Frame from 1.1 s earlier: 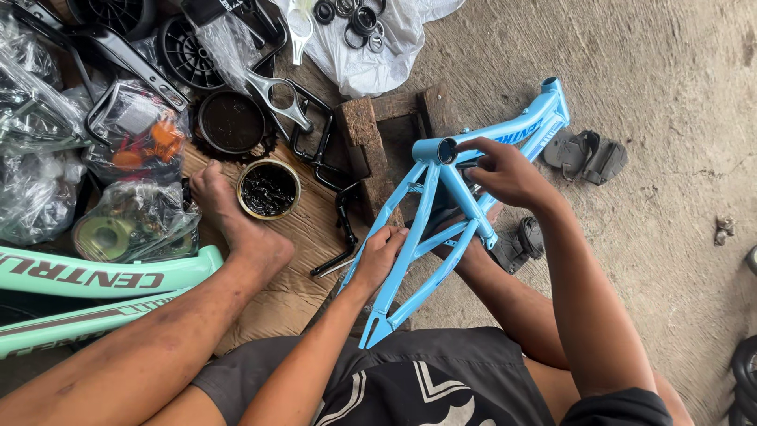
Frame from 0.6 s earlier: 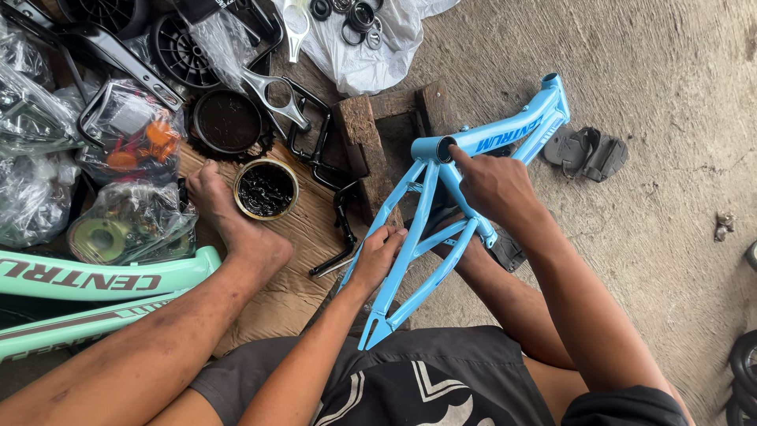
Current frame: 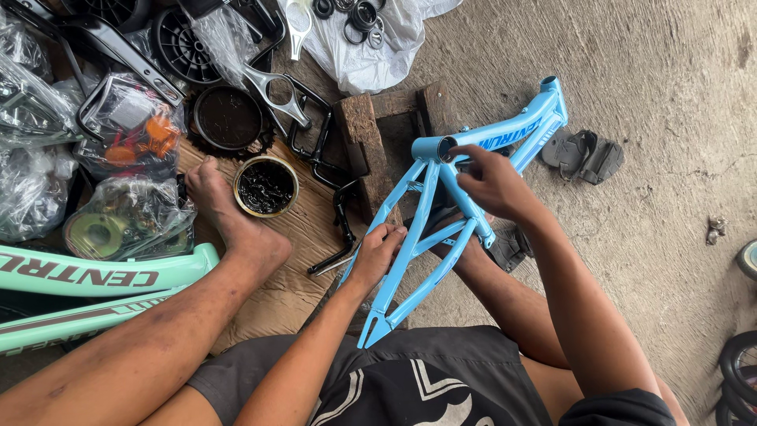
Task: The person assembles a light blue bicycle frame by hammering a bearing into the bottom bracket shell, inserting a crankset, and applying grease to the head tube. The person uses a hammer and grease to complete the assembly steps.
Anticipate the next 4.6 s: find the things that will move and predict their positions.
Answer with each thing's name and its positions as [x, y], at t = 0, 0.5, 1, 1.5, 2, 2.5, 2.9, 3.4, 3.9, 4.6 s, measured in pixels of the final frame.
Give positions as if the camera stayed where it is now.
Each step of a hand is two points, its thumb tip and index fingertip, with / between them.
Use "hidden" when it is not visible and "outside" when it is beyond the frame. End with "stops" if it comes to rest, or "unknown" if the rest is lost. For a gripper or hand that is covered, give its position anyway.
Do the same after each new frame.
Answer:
left hand: [404, 229]/[408, 237] [402, 230]/[407, 237] [404, 230]/[408, 238] [403, 231]/[409, 238] [394, 226]/[398, 233] [369, 208]/[370, 209] [299, 194]/[299, 194] [287, 181]/[270, 169] [287, 212]/[229, 162] [295, 216]/[248, 165]
right hand: [461, 179]/[454, 151] [460, 186]/[454, 153] [452, 174]/[442, 150] [438, 181]/[441, 146] [489, 172]/[488, 132] [415, 213]/[408, 180] [405, 209]/[400, 175] [406, 213]/[399, 177] [364, 213]/[338, 175] [311, 213]/[286, 178]

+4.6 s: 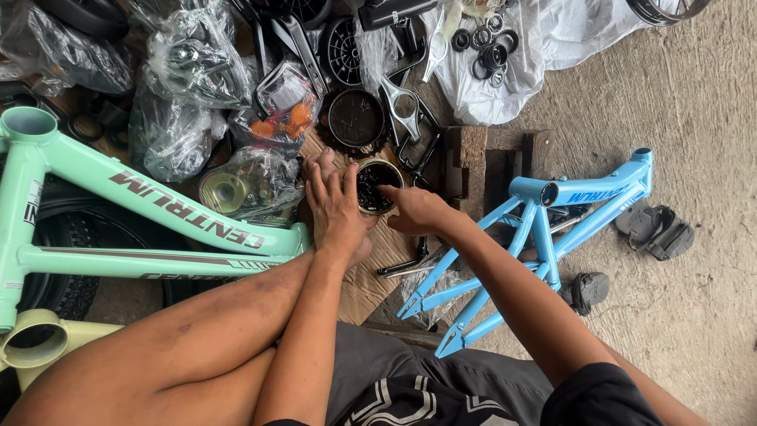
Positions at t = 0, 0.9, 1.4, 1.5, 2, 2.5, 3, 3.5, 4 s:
left hand: [377, 219]/[354, 163] [381, 219]/[355, 156] [464, 255]/[449, 208] [461, 255]/[444, 210] [459, 261]/[444, 216] [460, 262]/[447, 218] stops
right hand: [394, 219]/[378, 182] [628, 246]/[609, 205] [538, 224]/[540, 187] [540, 224]/[539, 187] [547, 218]/[541, 187] [548, 228]/[543, 193] [531, 232]/[532, 200] [548, 228]/[547, 191] [522, 231]/[528, 202]

